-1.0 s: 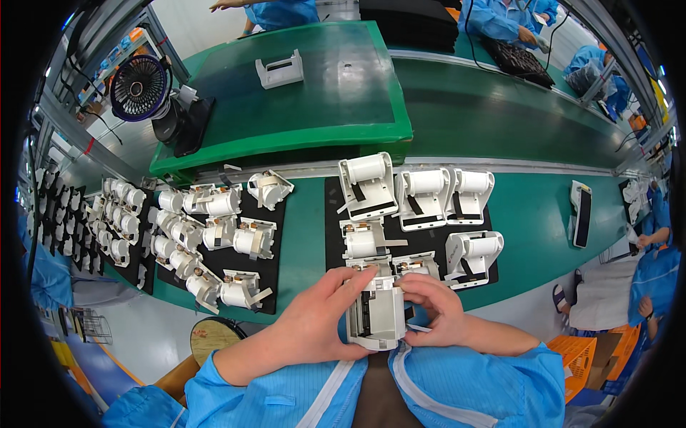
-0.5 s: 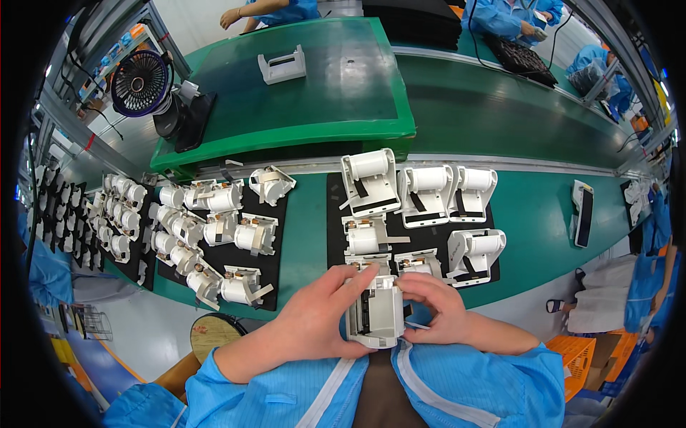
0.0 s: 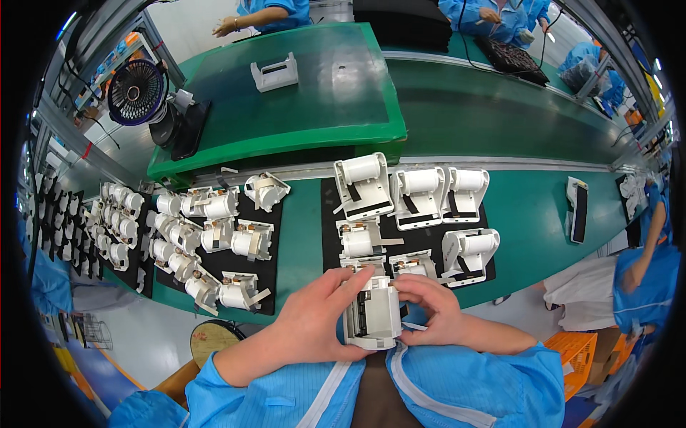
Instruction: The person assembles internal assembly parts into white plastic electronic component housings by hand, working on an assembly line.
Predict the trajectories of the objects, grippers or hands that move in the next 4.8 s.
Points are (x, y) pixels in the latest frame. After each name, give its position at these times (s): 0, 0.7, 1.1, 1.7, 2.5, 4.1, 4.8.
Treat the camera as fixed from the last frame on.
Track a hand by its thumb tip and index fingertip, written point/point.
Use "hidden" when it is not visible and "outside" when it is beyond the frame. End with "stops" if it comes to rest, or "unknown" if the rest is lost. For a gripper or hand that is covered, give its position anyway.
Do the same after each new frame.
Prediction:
white plastic housing with roller: (374, 314) (366, 295) (373, 283) (353, 295) (353, 286) hidden hidden
left hand: (366, 346)/(372, 267) (362, 331)/(344, 248) (365, 323)/(350, 241) (352, 334)/(347, 239) (353, 337)/(341, 234) (548, 352)/(563, 321) (493, 291)/(503, 228)
right hand: (396, 335)/(392, 286) (377, 322)/(378, 266) (384, 312)/(388, 258) (367, 326)/(362, 291) (363, 317)/(360, 285) unknown

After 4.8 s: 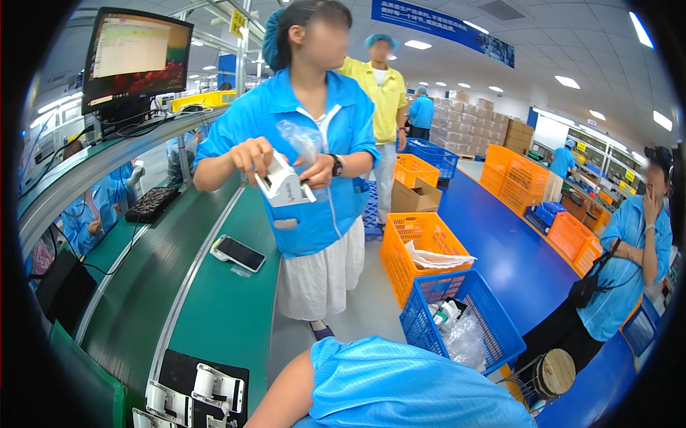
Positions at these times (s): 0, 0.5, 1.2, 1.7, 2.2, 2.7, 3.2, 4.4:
white plastic housing with roller: hidden outside outside outside outside outside hidden (189, 304)
left hand: (215, 399)/(190, 364) outside outside outside outside unknown

